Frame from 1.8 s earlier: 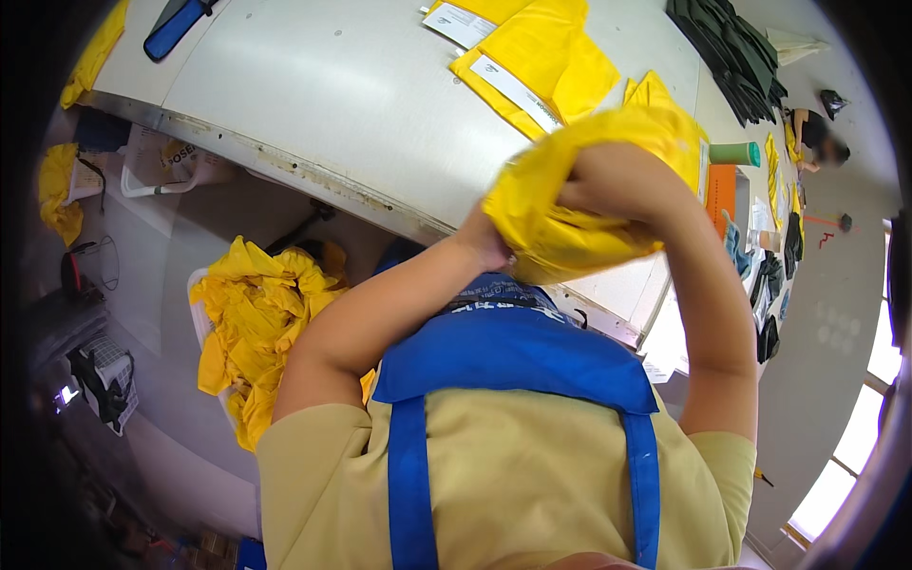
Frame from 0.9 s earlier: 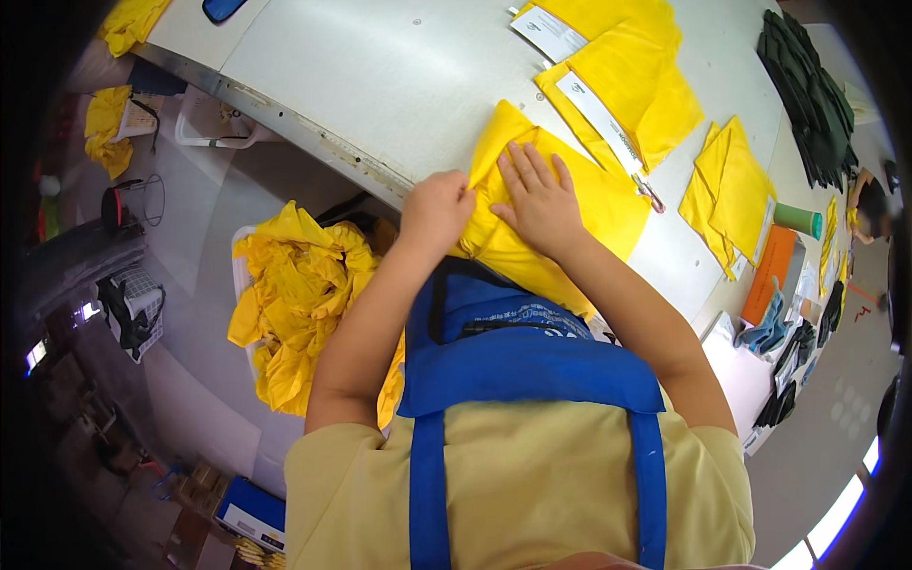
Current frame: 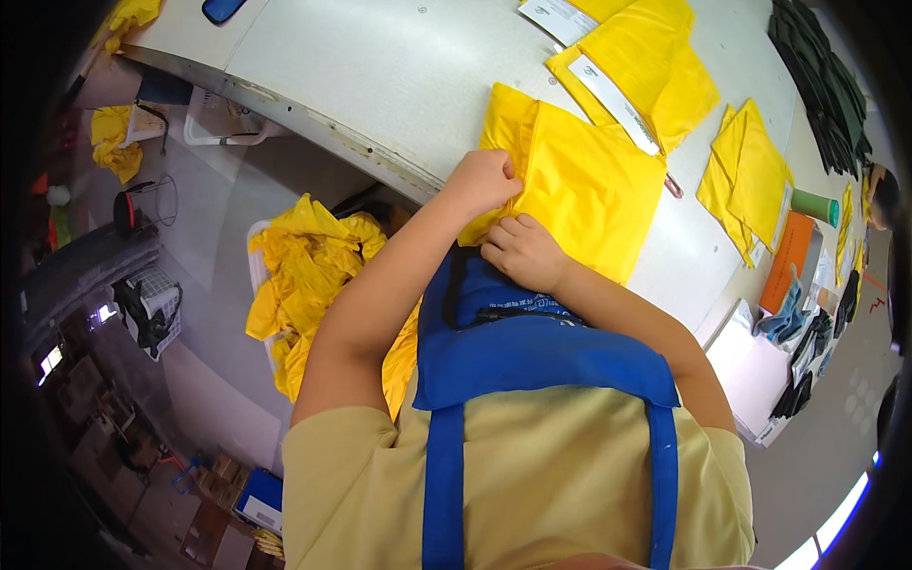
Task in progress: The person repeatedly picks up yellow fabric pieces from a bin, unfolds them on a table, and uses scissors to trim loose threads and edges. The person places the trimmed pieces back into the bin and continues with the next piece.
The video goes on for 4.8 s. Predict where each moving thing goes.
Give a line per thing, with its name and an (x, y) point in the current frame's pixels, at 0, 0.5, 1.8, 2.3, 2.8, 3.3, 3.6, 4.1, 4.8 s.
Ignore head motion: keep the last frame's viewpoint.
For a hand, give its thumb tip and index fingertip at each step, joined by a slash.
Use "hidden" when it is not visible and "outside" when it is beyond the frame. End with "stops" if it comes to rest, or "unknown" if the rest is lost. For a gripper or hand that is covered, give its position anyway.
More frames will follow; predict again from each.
yellow packaged raincoat pouch: (570, 185) (565, 175) (581, 189) (665, 434) (601, 418) (583, 385) (564, 376) (543, 335) hidden
loose yellow raincoat: hidden hidden hidden hidden hidden hidden (373, 306) (378, 309) (356, 321)
left hand: (512, 180)/(504, 176) (500, 234)/(493, 230) (520, 172)/(512, 148) (592, 503)/(626, 501) (585, 427)/(595, 416) (507, 360)/(511, 341) (407, 324)/(390, 301) (363, 296)/(358, 293) (403, 403)/(403, 381)
right hand: (493, 258)/(490, 251) (513, 229)/(510, 215) (550, 231)/(579, 205) (637, 475)/(644, 449) (594, 437)/(597, 430) (603, 397)/(600, 391) (556, 378)/(558, 369) (531, 343)/(532, 338) (338, 294)/(328, 275)

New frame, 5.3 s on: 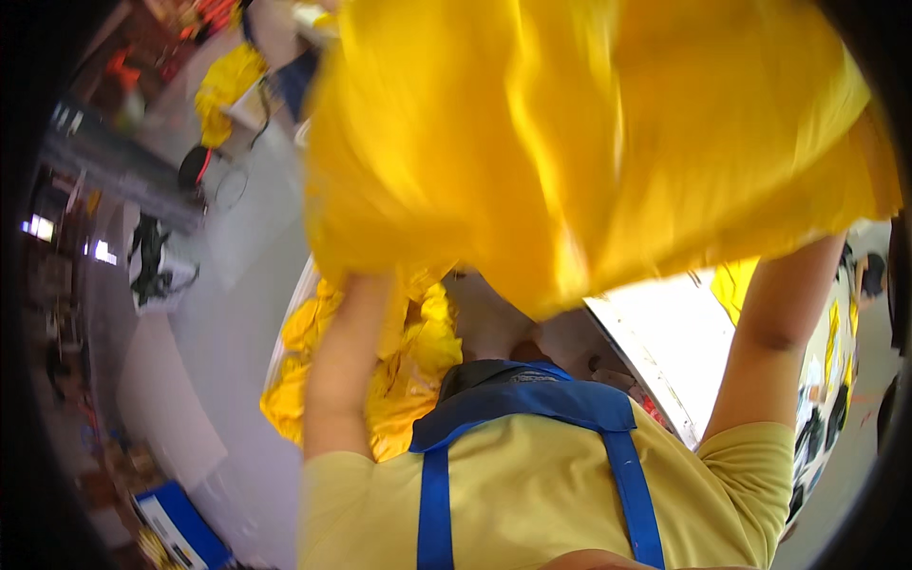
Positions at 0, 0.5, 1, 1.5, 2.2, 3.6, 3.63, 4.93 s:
loose yellow raincoat: (570, 142) (846, 229) (730, 222) (720, 224) (705, 207) (690, 248) (689, 247) (672, 257)

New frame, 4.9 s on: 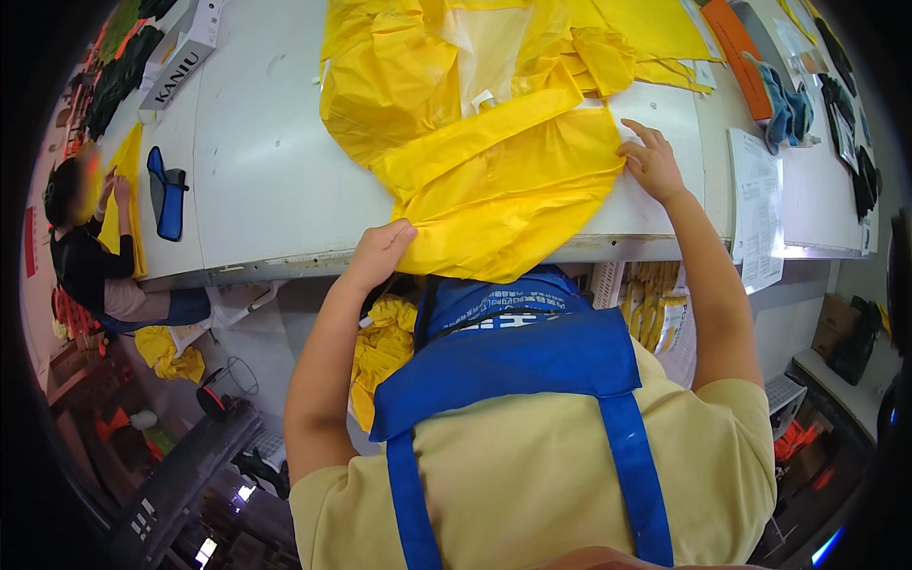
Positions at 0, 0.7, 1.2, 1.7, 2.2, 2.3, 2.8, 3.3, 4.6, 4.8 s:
loose yellow raincoat: (477, 121) (492, 118) (491, 126) (489, 130) (478, 136) (474, 139) (470, 137) (479, 123) (490, 114) (491, 110)
left hand: (414, 232)/(406, 242) (476, 213)/(468, 220) (460, 219)/(448, 222) (429, 214)/(410, 204) (401, 231)/(394, 225) (407, 232)/(402, 225) (409, 235)/(395, 216) (541, 219)/(536, 176) (525, 183)/(535, 148) (529, 180)/(531, 149)
right hand: (639, 160)/(624, 149) (562, 273)/(553, 249) (571, 279)/(566, 260) (532, 255)/(532, 216) (519, 217)/(504, 188) (502, 207)/(475, 178) (478, 175)/(483, 119) (514, 210)/(510, 182) (529, 281)/(538, 284) (531, 283)/(535, 289)

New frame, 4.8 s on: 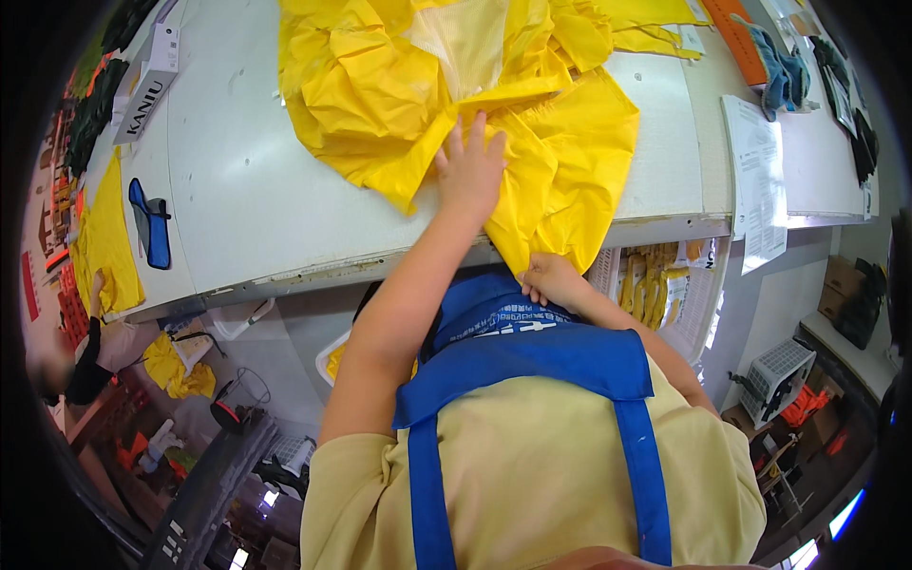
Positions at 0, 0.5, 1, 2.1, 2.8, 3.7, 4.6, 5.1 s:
loose yellow raincoat: (459, 100) (453, 111) (377, 60) (419, 82) (399, 56) (405, 57) (398, 43) (407, 56)
left hand: (509, 169)/(508, 136) (537, 204)/(543, 160) (479, 134)/(460, 99) (480, 191)/(482, 173) (498, 208)/(495, 208) (474, 157)/(462, 146) (457, 147)/(451, 132) (445, 169)/(439, 158)
right hand: (521, 278)/(527, 284) (586, 163)/(582, 126) (544, 186)/(525, 148) (530, 183)/(545, 166) (531, 206)/(519, 184) (505, 141)/(497, 131) (511, 115)/(495, 92) (522, 124)/(518, 119)

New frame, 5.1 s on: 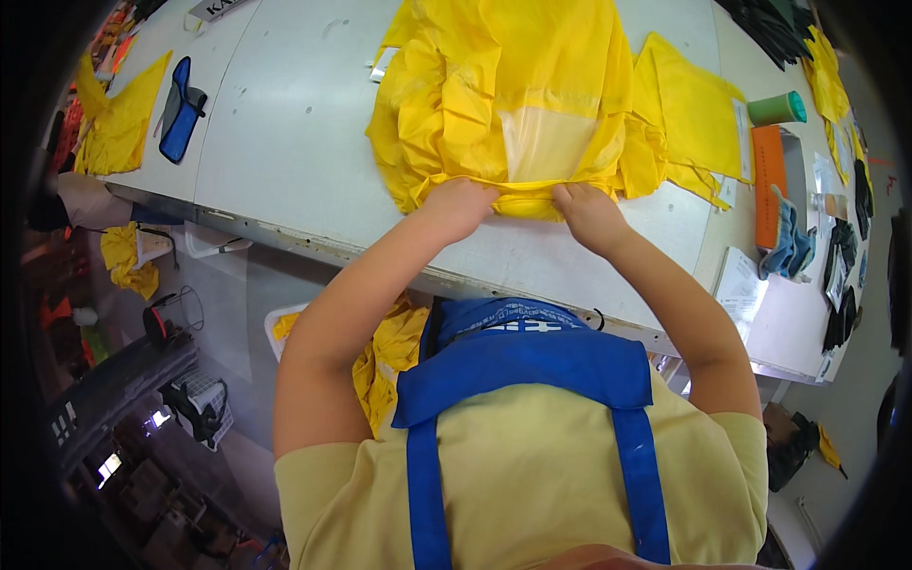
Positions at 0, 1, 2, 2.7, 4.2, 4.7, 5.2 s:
loose yellow raincoat: (506, 103) (505, 110) (505, 108) (513, 109) (514, 101) (524, 76) (530, 58)
left hand: (488, 215)/(486, 202) (562, 207)/(560, 199) (549, 198)/(544, 195) (560, 196)/(557, 193) (555, 203)/(556, 167) (490, 102)/(492, 80) (405, 125)/(398, 86)
right hand: (565, 208)/(565, 202) (598, 202)/(592, 184) (582, 199)/(586, 193) (572, 197)/(580, 191) (569, 206)/(576, 191) (590, 90)/(550, 83) (713, 21)/outside

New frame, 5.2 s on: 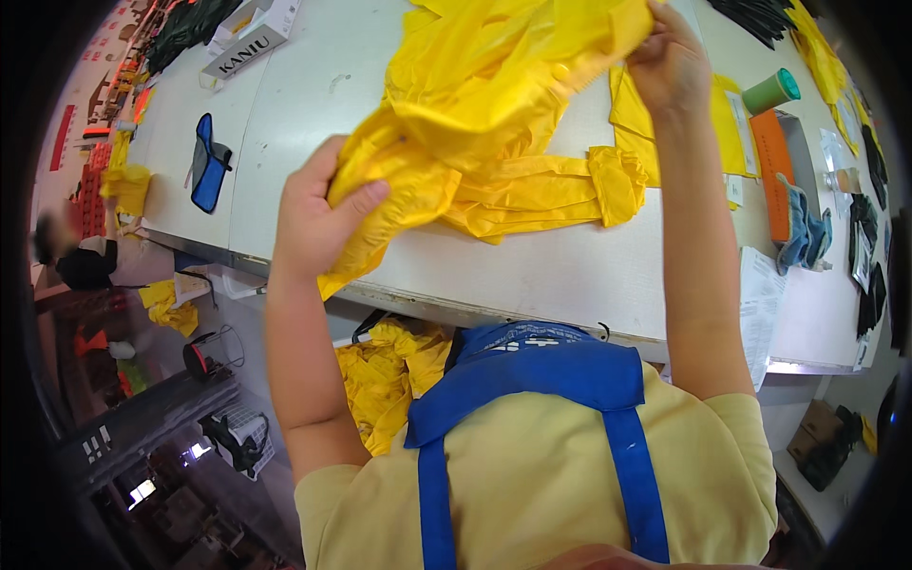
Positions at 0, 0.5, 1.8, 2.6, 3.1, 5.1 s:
loose yellow raincoat: (484, 107) (536, 157) (563, 123) (536, 146) (526, 145) (532, 154)
small thread-snip scissors: hidden hidden (582, 197) (611, 240) (607, 250) (629, 232)
left hand: (384, 187)/(377, 152) (581, 290)/(594, 234) (486, 168)/(482, 161) (566, 200)/(550, 212) (564, 214)/(546, 219) (571, 234)/(574, 224)
right hand: (664, 19)/outside (706, 148)/(698, 125) (541, 204)/(536, 191) (601, 257)/(605, 223) (597, 263)/(604, 241) (605, 240)/(602, 242)

